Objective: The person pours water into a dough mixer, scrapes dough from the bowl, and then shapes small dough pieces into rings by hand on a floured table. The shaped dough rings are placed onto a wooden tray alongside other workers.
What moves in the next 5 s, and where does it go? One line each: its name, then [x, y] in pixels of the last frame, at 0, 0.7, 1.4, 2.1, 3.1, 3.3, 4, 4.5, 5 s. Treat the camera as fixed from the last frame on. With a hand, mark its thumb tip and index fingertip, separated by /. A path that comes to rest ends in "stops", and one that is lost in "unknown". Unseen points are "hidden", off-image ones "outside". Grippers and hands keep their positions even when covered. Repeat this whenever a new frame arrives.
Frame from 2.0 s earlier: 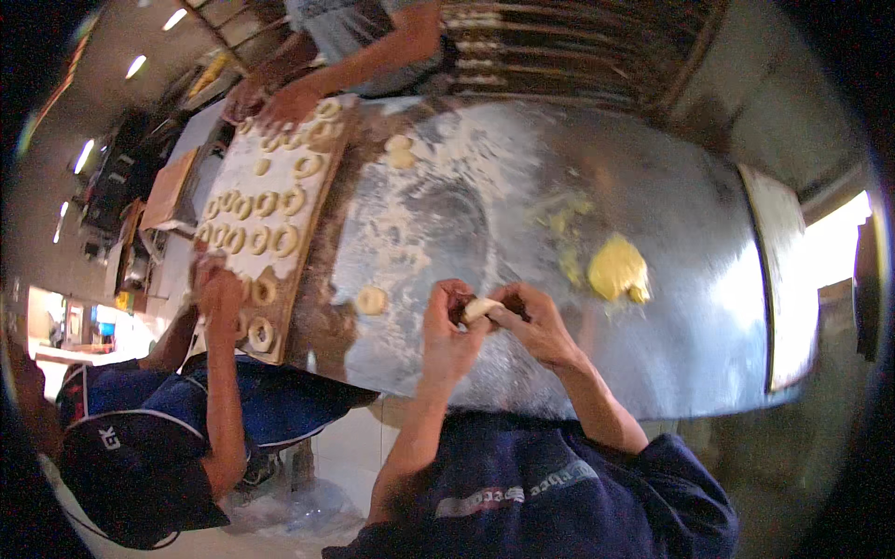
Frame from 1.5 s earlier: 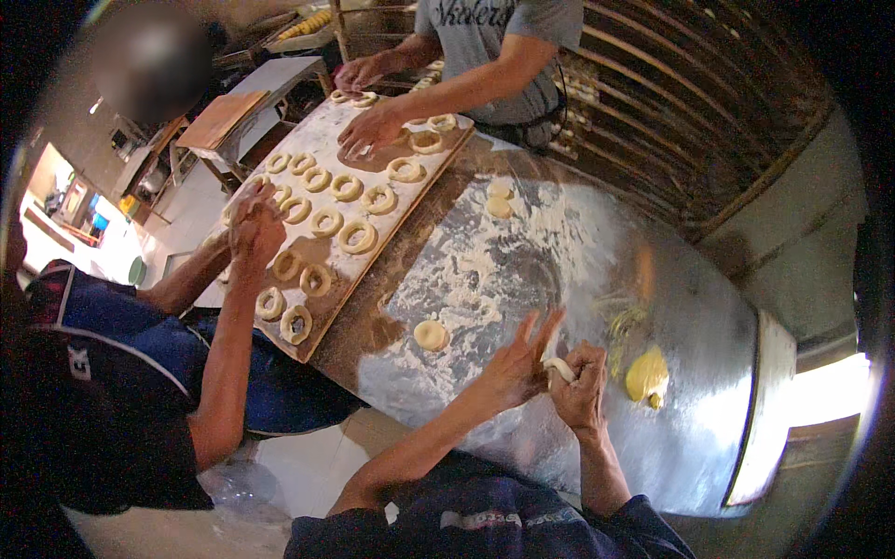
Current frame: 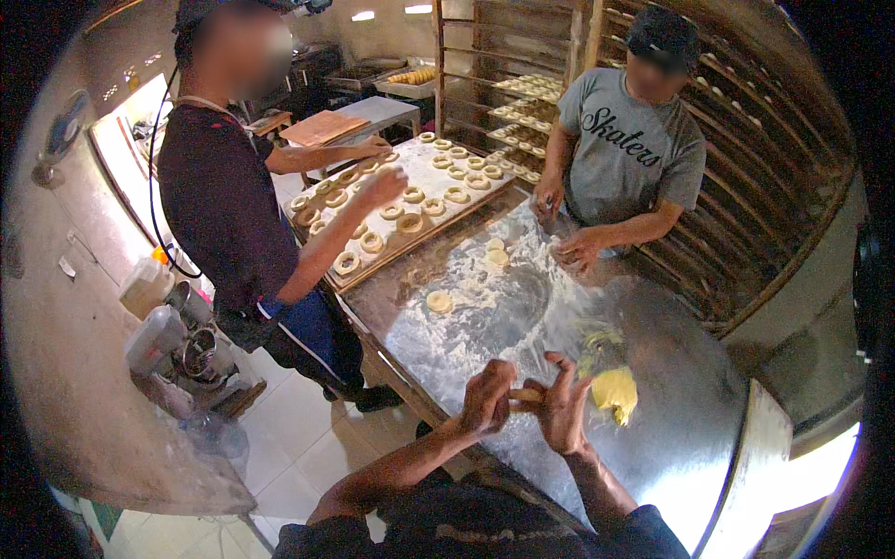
dough piece shaped into a ring: [524, 400] [499, 357] [438, 210] [439, 193] [435, 180] stops
dough piece shaped into a ring: [496, 259] [496, 259] [496, 259] [496, 259] [495, 266] [502, 323] [525, 353] [529, 374] [529, 376]
left hand: [508, 364]/[495, 328] [476, 316]/[472, 284] [434, 203]/[441, 195] [437, 190]/[432, 179] [449, 229]/[435, 228] [446, 283]/[435, 279] [531, 353]/[522, 345] [527, 364]/[540, 314] [528, 346]/[521, 311]
right hand: [593, 377]/[543, 365] [554, 334]/[508, 335] [445, 210]/[451, 183] [504, 229]/[517, 225] [491, 265]/[503, 264] [501, 314]/[514, 313] [552, 393]/[557, 397] [526, 367]/[543, 359] [524, 379]/[552, 354]

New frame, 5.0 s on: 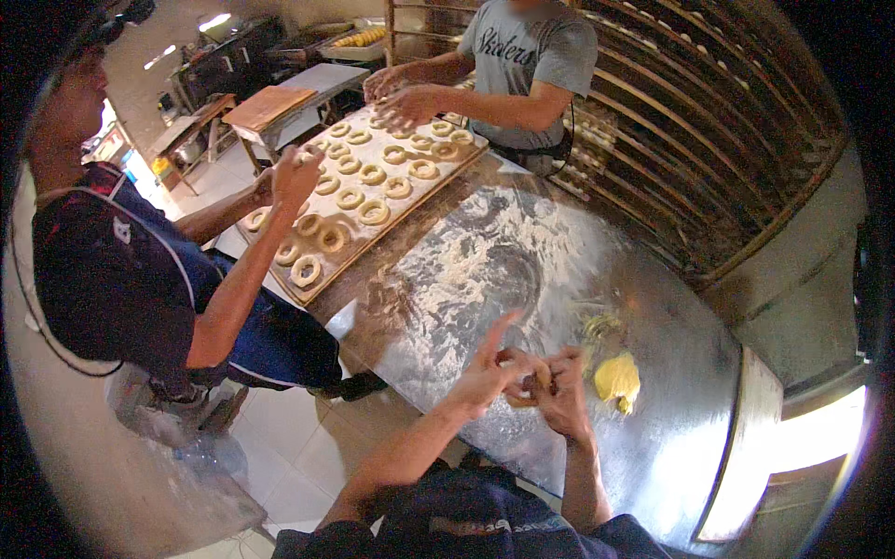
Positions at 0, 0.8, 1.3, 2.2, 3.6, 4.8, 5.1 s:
dough piece shaped into a ring: [531, 383] [545, 422] [540, 395] [425, 246] [353, 101] [321, 121] hidden
left hand: [531, 358]/[517, 312] [519, 358]/[493, 321] [502, 336]/[483, 305] [415, 230]/[407, 201] [352, 113]/[348, 103] [424, 440]/[425, 433] outside
right hand: [525, 386]/[554, 355] [606, 373]/[542, 360] [593, 348]/[536, 338] [490, 209]/[445, 226] [458, 121]/[467, 117] [580, 400]/[582, 405] [543, 516]/[533, 507]

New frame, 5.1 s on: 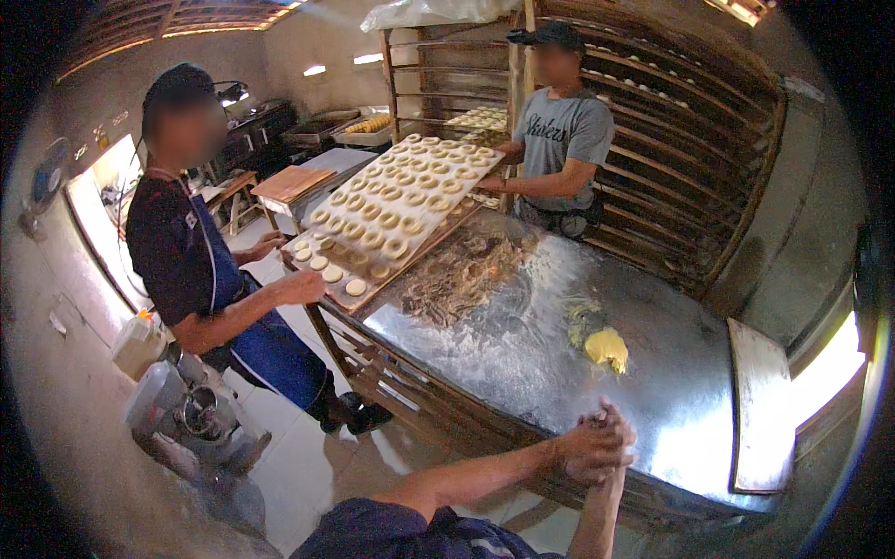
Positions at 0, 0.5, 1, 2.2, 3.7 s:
small pale dough piece: [355, 286] [355, 286] [355, 286] [530, 330] [539, 322]
left hand: [615, 470]/[641, 452] [470, 409]/[466, 398] [362, 295]/[348, 289] [526, 339]/[524, 324] [511, 295]/[486, 278]
right hand: [614, 400]/[601, 398] [614, 383]/[611, 386] [405, 277]/[410, 273] [535, 334]/[532, 334] [553, 311]/[543, 306]

